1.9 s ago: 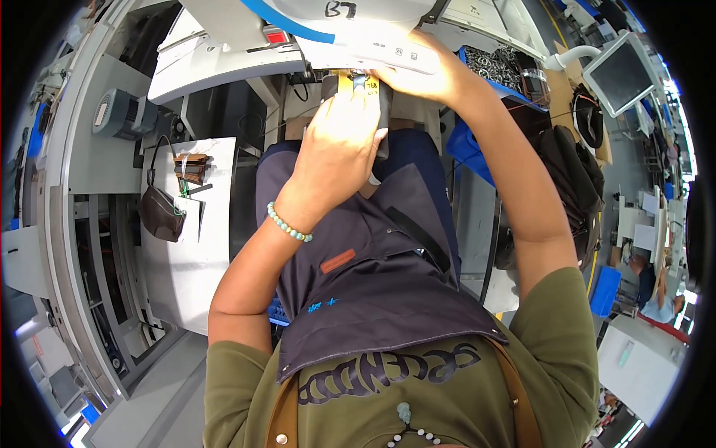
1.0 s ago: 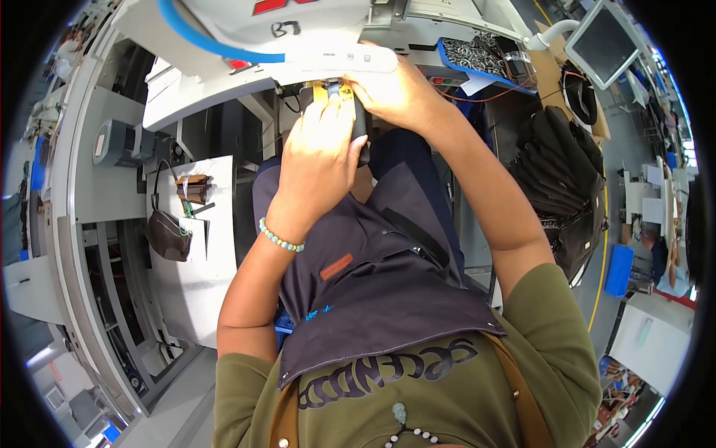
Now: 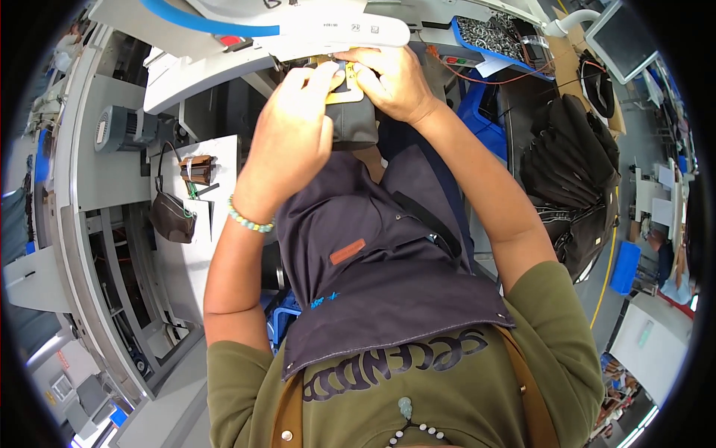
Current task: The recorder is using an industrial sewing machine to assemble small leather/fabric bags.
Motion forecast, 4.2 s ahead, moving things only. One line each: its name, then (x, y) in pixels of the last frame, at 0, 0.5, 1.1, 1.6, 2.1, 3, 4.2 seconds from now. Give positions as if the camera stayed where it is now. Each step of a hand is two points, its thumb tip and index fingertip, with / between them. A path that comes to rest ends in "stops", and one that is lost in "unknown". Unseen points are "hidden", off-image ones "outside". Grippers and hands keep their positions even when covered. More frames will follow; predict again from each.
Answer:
dark olive zip pouch with plaid lining and strap: (352, 121) (361, 118) (361, 117) (361, 117) (361, 118) (334, 96) (359, 109)
left hand: (320, 110)/(337, 74) (338, 121)/(357, 91) (335, 120)/(352, 83) (335, 120)/(353, 85) (337, 126)/(351, 96) (291, 115)/(298, 93) (353, 106)/(348, 82)
right hand: (355, 70)/(343, 58) (356, 71)/(341, 51) (352, 71)/(337, 48) (353, 69)/(341, 48) (353, 75)/(342, 58) (355, 44)/(340, 37) outside

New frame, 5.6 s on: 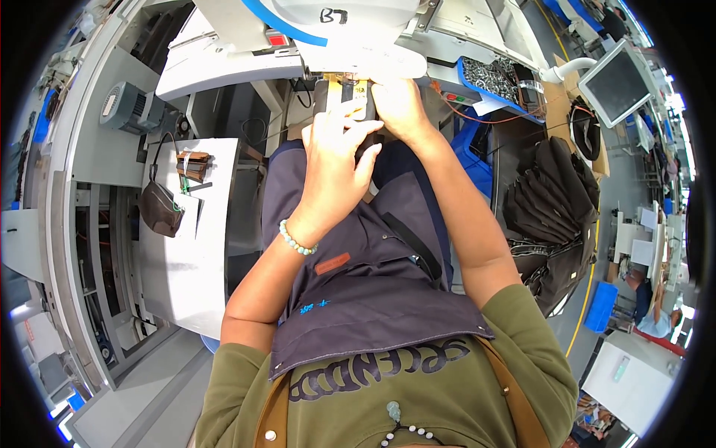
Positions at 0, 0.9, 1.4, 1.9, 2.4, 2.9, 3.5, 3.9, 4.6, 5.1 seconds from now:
dark olive zip pouch with plaid lining and strap: (365, 116) (332, 102) (350, 108) (348, 121) (353, 131) (349, 169) (331, 187) (322, 150) (317, 158) (317, 160)
small black thread snips: (445, 63) (445, 63) (445, 63) (445, 63) (445, 63) (445, 63) (427, 74) (418, 81) (307, 137) hidden
left hand: (375, 151)/(379, 127) (388, 152)/(388, 122) (361, 165)/(364, 148) (304, 82)/(308, 77) (324, 81)/(327, 75) (333, 128)/(322, 137) (310, 185)/(296, 190) (305, 155)/(292, 160) (308, 156)/(301, 153) (305, 170)/(301, 172)
right hand: (373, 86)/(353, 71) (380, 67)/(367, 59) (382, 66)/(374, 58) (388, 75)/(384, 70) (376, 78)/(378, 90) (380, 134)/(388, 148) (405, 75)/(404, 60) (412, 92)/(419, 92) (311, 132)/(307, 134) (321, 129)/(319, 130)

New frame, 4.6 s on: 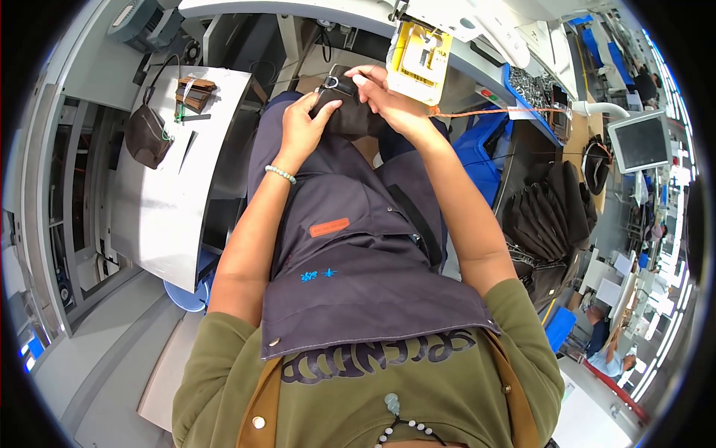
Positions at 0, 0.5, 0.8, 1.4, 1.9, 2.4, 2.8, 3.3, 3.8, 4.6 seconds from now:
dark olive zip pouch with plaid lining and strap: (349, 109) (348, 112) (371, 148) (385, 166) (408, 146) (388, 167) (388, 167) (384, 164) (369, 154) (366, 161)
left hand: (338, 105)/(329, 101) (331, 119)/(325, 120) (348, 150)/(344, 152) (375, 172)/(373, 164) (375, 173)/(381, 156) (369, 221)/(382, 211) (370, 222)/(385, 212) (361, 220)/(375, 209) (317, 197)/(304, 137) (315, 196)/(312, 158)
right hand: (356, 79)/(348, 81) (364, 81)/(359, 82) (443, 41)/(445, 31) (399, 137)/(417, 146) (458, 159)/(455, 159) (460, 149)/(442, 141) (452, 147)/(434, 140) (445, 146)/(422, 139) (432, 143)/(411, 153) (438, 140)/(418, 136)

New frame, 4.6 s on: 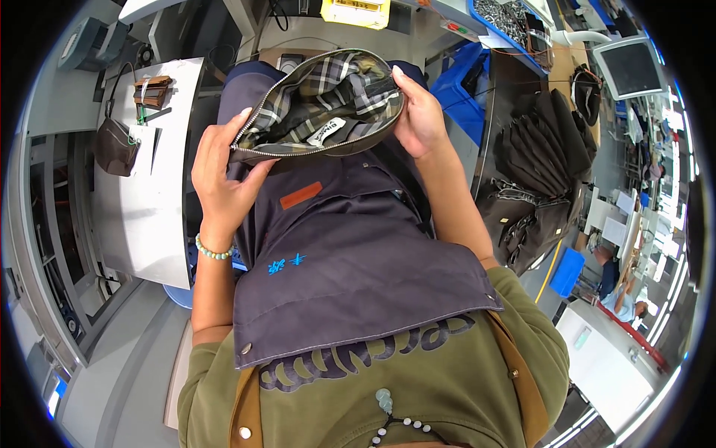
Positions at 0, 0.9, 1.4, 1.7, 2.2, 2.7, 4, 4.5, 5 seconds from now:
dark olive zip pouch with plaid lining and strap: (321, 106) (320, 104) (322, 103) (316, 103) (88, 280) (215, 337) (265, 334) (265, 334) (293, 301)
left hand: (268, 154)/(251, 111) (266, 150)/(249, 103) (262, 151)/(249, 105) (251, 152)/(238, 112) (92, 275)/(90, 277) (213, 346)/(223, 350) (136, 368)/(130, 360) (90, 347)/(81, 329) (311, 305)/(314, 300)
right hand: (399, 71)/(376, 70) (399, 71)/(374, 77) (399, 73)/(374, 72) (392, 65)/(366, 70) (368, 64)/(353, 72) (357, 71)/(346, 77) (343, 87)/(337, 95) (356, 93)/(349, 97) (343, 82)/(346, 89)

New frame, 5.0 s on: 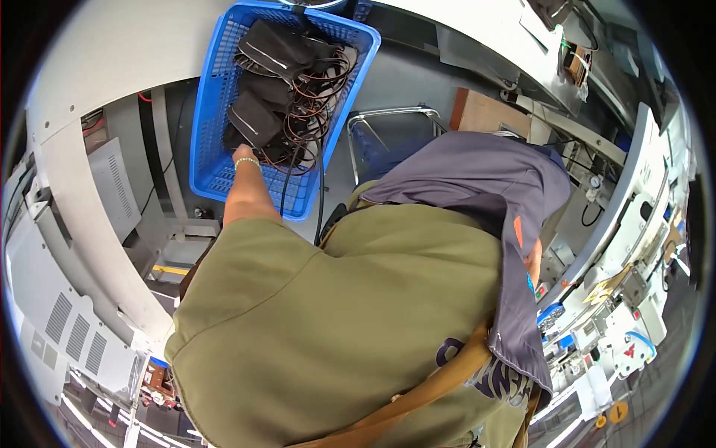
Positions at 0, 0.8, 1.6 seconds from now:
dark olive zip pouch with plaid lining and strap: (253, 121) (240, 108) (248, 104)
left hand: (241, 141)/(244, 143) (241, 134)/(238, 150) (337, 106)/(340, 70)

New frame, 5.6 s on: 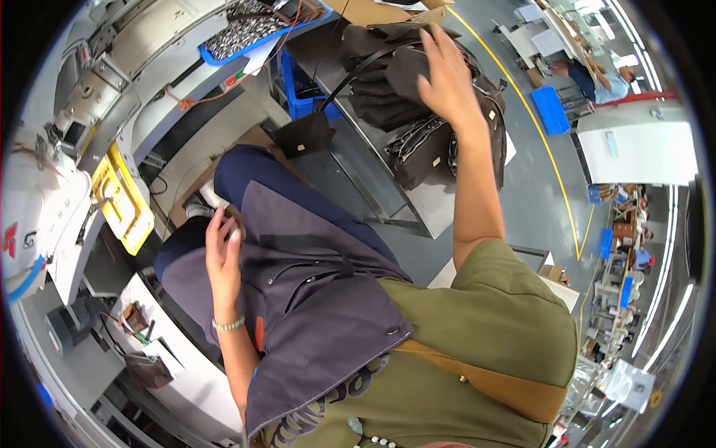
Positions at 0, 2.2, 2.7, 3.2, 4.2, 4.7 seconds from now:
dark olive zip pouch with plaid lining and strap: (304, 136) (402, 257) (185, 322) (206, 296) (214, 304) (206, 314)
left hand: (236, 234)/(226, 211) (350, 254)/(352, 216) (193, 320)/(188, 308) (201, 301)/(205, 294) (221, 328)/(215, 311) (214, 338)/(206, 328)

